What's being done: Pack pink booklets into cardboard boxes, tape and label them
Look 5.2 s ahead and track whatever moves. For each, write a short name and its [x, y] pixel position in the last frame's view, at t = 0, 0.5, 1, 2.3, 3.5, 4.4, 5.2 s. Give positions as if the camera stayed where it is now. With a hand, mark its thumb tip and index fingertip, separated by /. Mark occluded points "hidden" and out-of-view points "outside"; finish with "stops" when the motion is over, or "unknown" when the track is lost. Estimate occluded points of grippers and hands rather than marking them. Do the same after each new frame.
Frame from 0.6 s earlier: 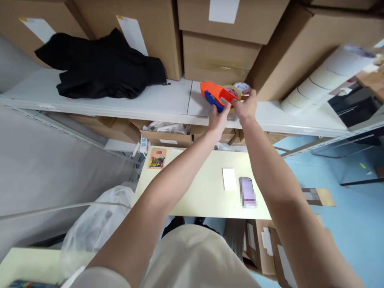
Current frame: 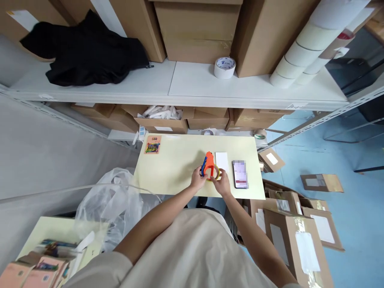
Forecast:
white foam wrapping sheet: hidden hidden hidden [82, 218] [165, 173] [176, 173] [173, 175]
left hand: [208, 173]/[206, 166] [207, 177]/[204, 168] [205, 179]/[201, 173] [80, 216]/[91, 215] [143, 176]/[143, 172] [170, 178]/[173, 176] [155, 191]/[162, 166]
right hand: [212, 175]/[218, 168] [212, 178]/[218, 171] [213, 179]/[219, 171] [92, 221]/[89, 212] [195, 178]/[195, 171] [191, 173]/[186, 174] [188, 190]/[188, 171]

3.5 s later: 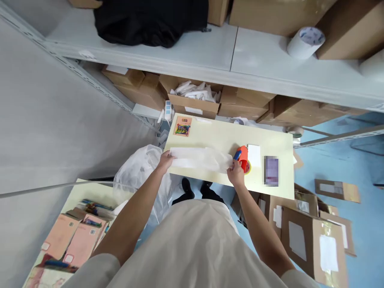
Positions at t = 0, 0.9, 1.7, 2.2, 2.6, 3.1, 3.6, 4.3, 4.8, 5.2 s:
pink illustrated booklet: [183, 126] [183, 126] [183, 126] [183, 126] [195, 141] [213, 163] [215, 162] [218, 159] [204, 155] [205, 157]
left hand: [176, 157]/[176, 154] [201, 164]/[203, 162] [183, 173]/[191, 150] [186, 146]/[181, 135] unknown
right hand: [230, 168]/[230, 161] [221, 162]/[215, 162] [216, 178]/[217, 159] [203, 151]/[206, 142] unknown

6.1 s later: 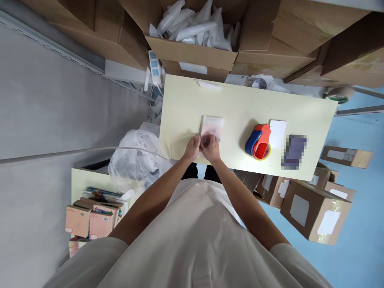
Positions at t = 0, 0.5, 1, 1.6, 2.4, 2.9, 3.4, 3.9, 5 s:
pink illustrated booklet: [211, 134] [210, 138] [182, 98] [180, 94] stops
white foam wrapping sheet: [211, 134] [210, 138] [182, 97] [180, 92] stops
cardboard box with white labels: hidden hidden hidden hidden [96, 275] [96, 275] [96, 275] hidden [108, 224]
left hand: [199, 136]/[203, 139] [201, 141]/[202, 140] [174, 104]/[176, 103] [172, 114]/[172, 110] [187, 180]/[185, 172] [153, 240]/[149, 233] outside outside outside
right hand: [200, 144]/[205, 139] [215, 149]/[217, 143] unknown

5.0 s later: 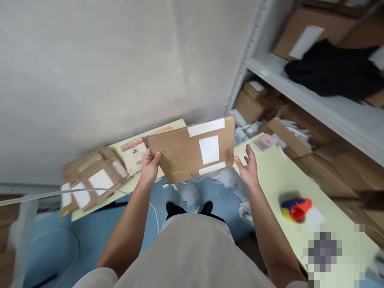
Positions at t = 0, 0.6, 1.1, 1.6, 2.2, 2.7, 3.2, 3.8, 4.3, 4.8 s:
orange and blue tape dispenser: [296, 209] [296, 209] [296, 209] [296, 209] [296, 209] [296, 209] [296, 209] [298, 208] [322, 207] [307, 179]
cardboard box with white labels: [192, 150] [284, 170] [286, 166] [287, 171] [294, 171] [291, 172] [291, 171] [292, 172] stops
left hand: [162, 153]/[159, 147] [263, 145]/[258, 142] [281, 146]/[275, 141] [273, 150]/[277, 144] [286, 161]/[287, 156] [276, 160]/[276, 158] [274, 159]/[281, 147] [278, 174]/[289, 164] [284, 169]/[289, 165] [297, 151]/[295, 155]
right hand: [235, 159]/[246, 146] [319, 196]/[318, 193] [319, 189]/[311, 190] [322, 192]/[315, 196] [311, 184]/[309, 185] [306, 194]/[302, 189] [308, 190]/[311, 183] [314, 208]/[311, 208] [338, 209]/[327, 207] [336, 170]/[330, 183]

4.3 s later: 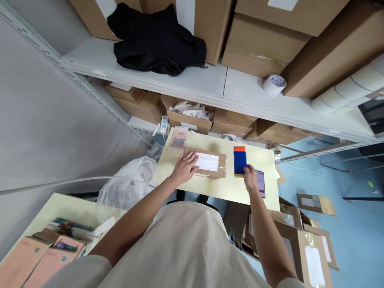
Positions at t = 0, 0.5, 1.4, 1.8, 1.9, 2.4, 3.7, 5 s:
orange and blue tape dispenser: [240, 161] [215, 158] [220, 156] [221, 154] [219, 154] [216, 155] [218, 158] [239, 163]
left hand: [198, 167]/[200, 158] [191, 149]/[195, 149] [205, 146]/[206, 152] [203, 152]/[206, 152] [202, 157]/[206, 148] [200, 163]/[203, 148] [183, 157]/[181, 150] [219, 176]/[219, 154]
right hand: [245, 165]/[240, 166] [222, 149]/[228, 158] [231, 150]/[237, 158] [230, 145]/[231, 154] [227, 146]/[229, 155] [226, 146]/[230, 155] [225, 151]/[232, 160] [239, 164]/[244, 167]

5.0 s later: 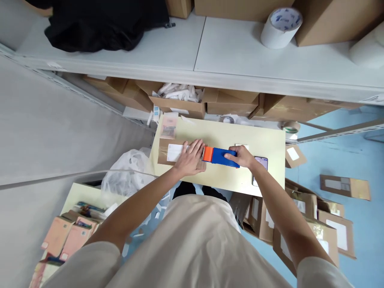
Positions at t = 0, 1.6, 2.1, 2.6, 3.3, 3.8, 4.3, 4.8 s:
orange and blue tape dispenser: [221, 157] [219, 171] stops
cardboard box with white labels: [182, 154] [176, 163] [186, 163] [192, 158] [189, 168] [189, 163] [196, 169] [198, 150]
left hand: [204, 169]/[204, 145] [164, 164]/[151, 149] [155, 149]/[164, 140] [168, 151]/[173, 145] [167, 154]/[170, 145] [170, 156]/[175, 153] [182, 183]/[176, 154] [184, 162]/[174, 142]
right hand: [225, 156]/[234, 159] [204, 176]/[212, 157] [212, 156]/[218, 151] [213, 163]/[217, 155] [202, 164]/[214, 154] [197, 173]/[194, 168] [203, 186]/[222, 164] [205, 167]/[222, 149]

